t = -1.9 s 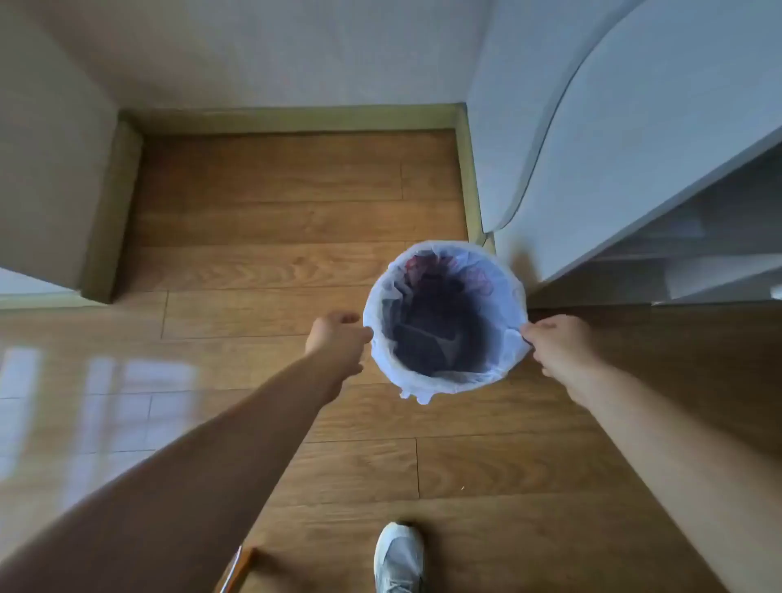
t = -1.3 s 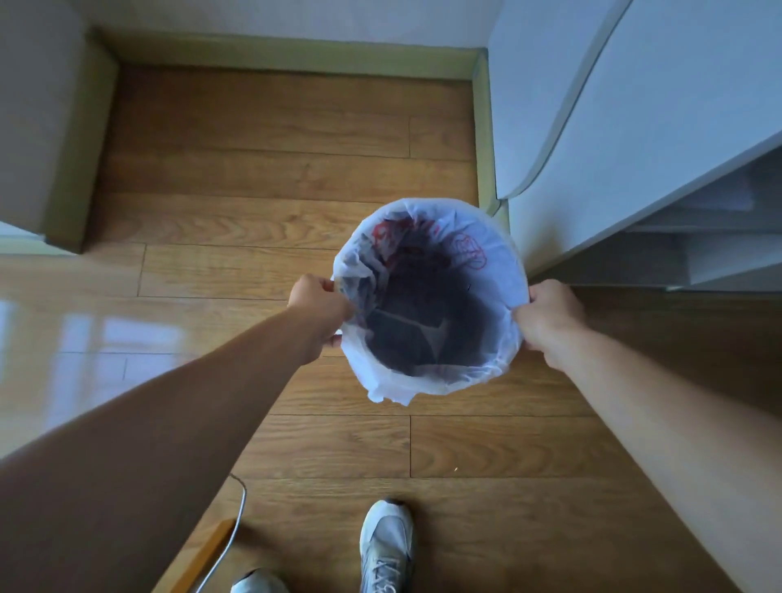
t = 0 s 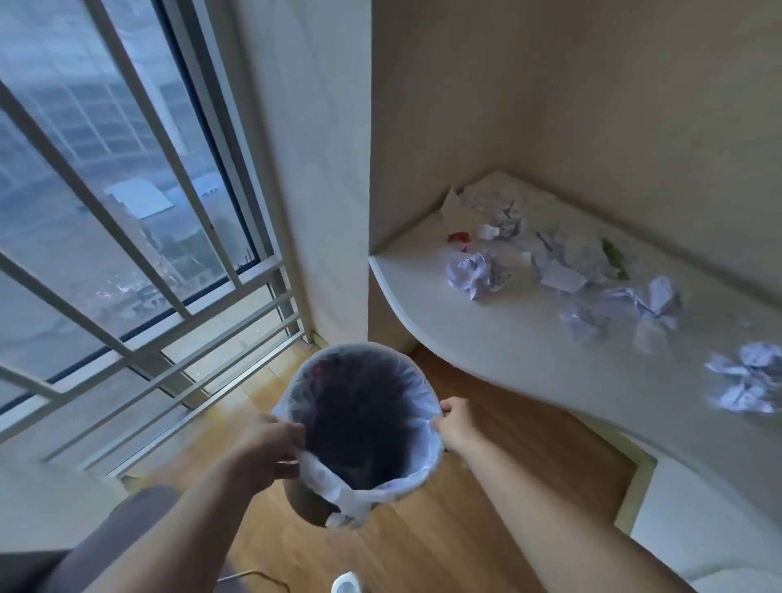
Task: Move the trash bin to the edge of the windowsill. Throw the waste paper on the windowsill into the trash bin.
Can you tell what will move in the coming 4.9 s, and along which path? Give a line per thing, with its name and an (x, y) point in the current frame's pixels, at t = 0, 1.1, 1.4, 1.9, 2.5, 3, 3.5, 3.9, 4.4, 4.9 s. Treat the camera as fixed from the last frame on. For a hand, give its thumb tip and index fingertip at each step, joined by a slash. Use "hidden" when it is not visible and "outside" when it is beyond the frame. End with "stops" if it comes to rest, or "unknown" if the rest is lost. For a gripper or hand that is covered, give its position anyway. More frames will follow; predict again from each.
trash bin with white liner: (359, 430) (388, 367) (386, 369) (379, 355) (372, 353) (374, 361) (379, 359) (375, 369) (376, 365) (377, 373)
crumpled paper wad with red scrap: (474, 271) (470, 286) (414, 337) (385, 356) (385, 356) hidden hidden hidden hidden hidden
torn printed paper sheet: (456, 204) (456, 204) (456, 204) (456, 204) (440, 222) hidden hidden hidden hidden hidden
bunch of flat paper scraps: (565, 260) (565, 260) (565, 260) (565, 260) (565, 260) (565, 260) (543, 247) (425, 281) (388, 371) hidden
small crumpled paper: (584, 324) (584, 324) (584, 324) (584, 324) (584, 324) (584, 324) (584, 324) (584, 324) (517, 321) (409, 357)
left hand: (301, 447)/(302, 438) (359, 383)/(356, 375) (356, 379)/(353, 374) (348, 363)/(346, 361) (342, 364)/(338, 358) (343, 372)/(339, 371) (346, 371)/(343, 369) (343, 382)/(339, 379) (345, 376)/(343, 375) (357, 379)/(353, 376)
right hand: (438, 420)/(436, 420) (459, 266)/(454, 241) (418, 304)/(414, 287) (433, 238)/(432, 211) (427, 259)/(419, 243) (422, 328)/(405, 297) (510, 264)/(518, 255) (408, 322)/(403, 302) (468, 315)/(476, 287) (399, 365)/(391, 332)

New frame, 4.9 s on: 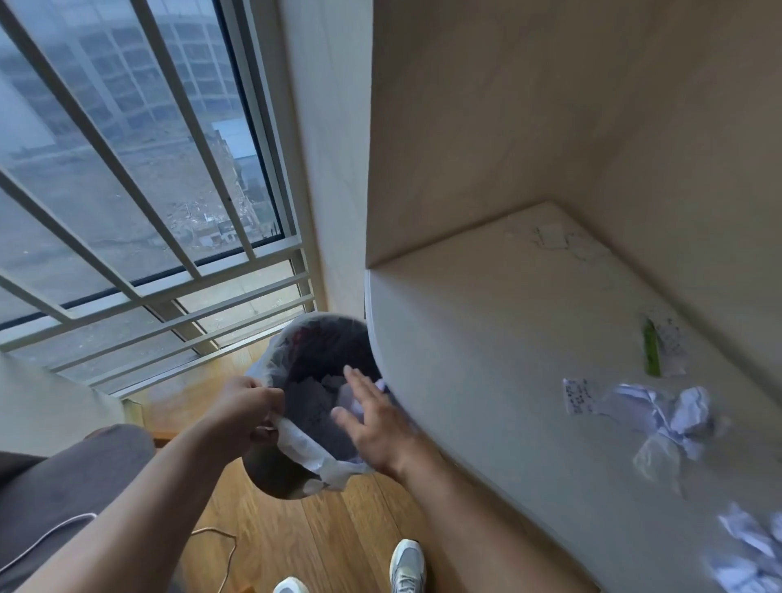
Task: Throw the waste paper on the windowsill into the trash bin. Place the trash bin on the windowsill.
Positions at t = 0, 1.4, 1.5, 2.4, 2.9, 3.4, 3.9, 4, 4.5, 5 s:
trash bin with white liner: (315, 406) (311, 422) (297, 424) (228, 321) (492, 244) (510, 229) (490, 235) stops
twisted crumpled white paper: (670, 425) (327, 384) (297, 407) hidden hidden hidden hidden hidden hidden hidden
white paper scrap with writing: (671, 344) (671, 344) (671, 344) hidden hidden hidden hidden hidden hidden (681, 324)
left hand: (285, 409)/(281, 406) (256, 427)/(251, 424) (238, 431)/(233, 428) (81, 303)/(86, 306) (407, 209)/(395, 226) (441, 213)/(430, 227) (403, 142)/(369, 151) (422, 102)/(386, 103) outside/(758, 243) (641, 322)/(618, 292)
right hand: (333, 408)/(344, 365) (302, 443)/(299, 409) (293, 451)/(285, 428) (373, 259)/(371, 262) (616, 212)/(623, 206) (603, 205)/(611, 199) (634, 191)/(638, 195) (658, 199)/(664, 201) outside (680, 345)/(679, 333)

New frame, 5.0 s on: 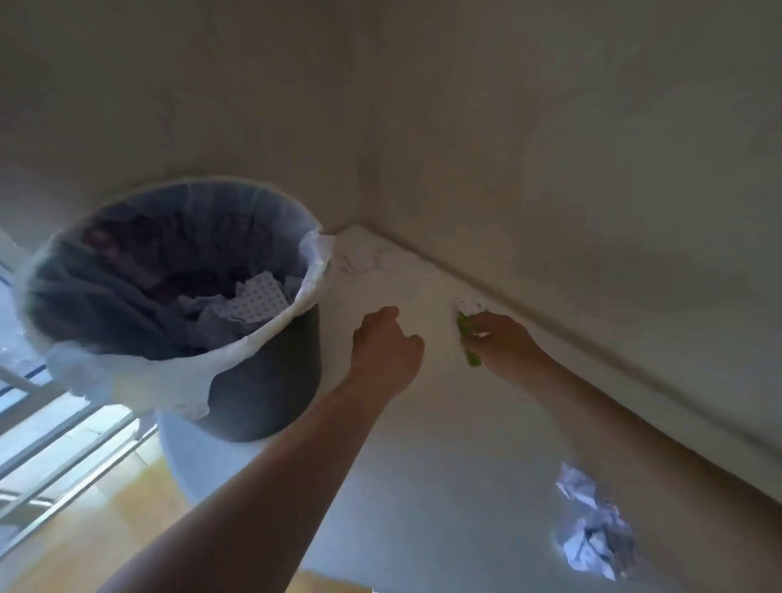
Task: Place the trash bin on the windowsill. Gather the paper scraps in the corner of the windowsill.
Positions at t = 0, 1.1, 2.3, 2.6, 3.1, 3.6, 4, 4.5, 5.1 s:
green wrapper strip: (468, 340) (477, 365) (439, 412) (429, 432) (441, 435) (425, 443) (412, 450) (408, 497) (375, 478)
crumpled printed paper ball: (596, 540) (596, 540) (596, 540) (596, 540) (596, 540) (596, 540) (596, 540) (548, 547) (422, 452)
thin printed paper scraps: (364, 260) (436, 310) (434, 364) (440, 360) (439, 392) (437, 430) (403, 438) (347, 432) (316, 428)
white paper scrap with writing: (472, 311) (502, 361) (487, 403) (487, 403) (509, 467) (527, 486) (480, 517) (462, 519) (434, 499)
left hand: (414, 333)/(395, 308) (453, 329)/(451, 301) (434, 337)/(428, 309) (441, 356)/(434, 325) (443, 456)/(440, 393) (516, 497)/(515, 434) (487, 498)/(462, 427) (435, 505)/(422, 406) (390, 464)/(376, 386)
right hand: (464, 337)/(467, 323) (463, 348)/(446, 310) (345, 279)/(319, 268) (378, 301)/(373, 300) (454, 401)/(446, 391) (588, 411)/(607, 389) (495, 405)/(497, 390) (549, 497)/(594, 470) (405, 430)/(428, 399)

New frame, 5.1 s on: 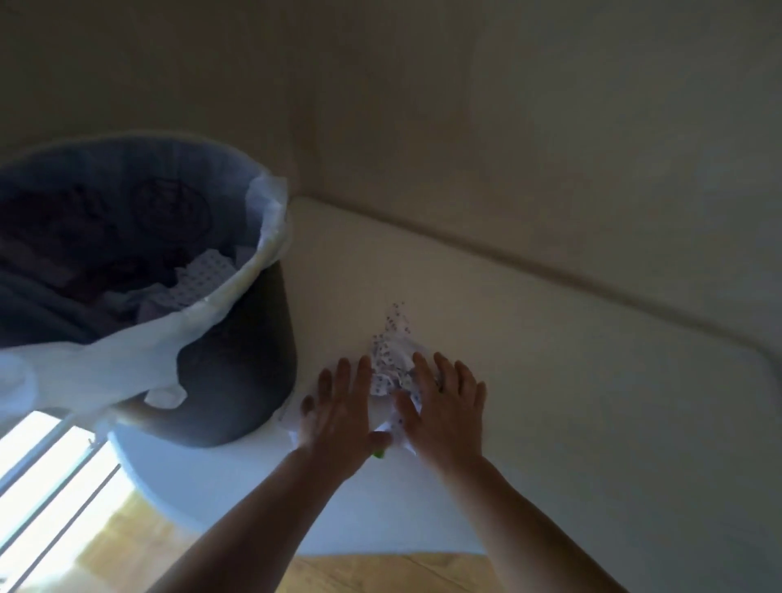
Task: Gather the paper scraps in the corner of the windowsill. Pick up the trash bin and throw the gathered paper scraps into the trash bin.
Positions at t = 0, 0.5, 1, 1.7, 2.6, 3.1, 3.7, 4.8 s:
trash bin with white liner: (153, 293) (153, 293) (153, 293) (169, 307) outside outside outside outside
green wrapper strip: (378, 449) (380, 473) (359, 468) stops
crumpled printed paper ball: (422, 410) (414, 401) (376, 370) (376, 370) (376, 370) (376, 370) (367, 403) hidden
white paper scrap with writing: (445, 451) (418, 442) (393, 435) (393, 435) (393, 435) (393, 435) (393, 435) hidden
left hand: (391, 430)/(360, 353) (382, 450)/(346, 349) (365, 425)/(345, 367) (94, 146)/(97, 120) outside outside outside outside
right hand: (400, 391)/(416, 356) (429, 431)/(456, 371) (407, 347)/(423, 300) (258, 162)/(262, 183) outside outside (326, 402)/(340, 314) (184, 513)/(179, 442)

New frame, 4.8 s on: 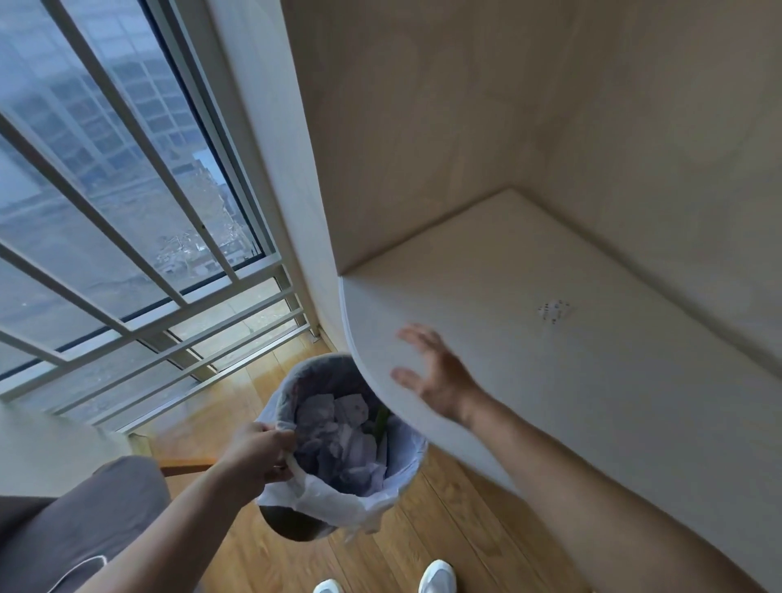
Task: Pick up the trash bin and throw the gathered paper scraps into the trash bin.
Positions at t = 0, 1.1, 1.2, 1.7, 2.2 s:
trash bin with white liner: (340, 446) (319, 437) (314, 443) (338, 496) outside
left hand: (296, 447)/(290, 450) (282, 446)/(277, 447) (269, 454)/(265, 455) (253, 501)/(244, 492) outside/(400, 578)
right hand: (392, 371)/(397, 331) (339, 439)/(335, 404) (356, 438)/(355, 407) (393, 539)/(398, 529) outside

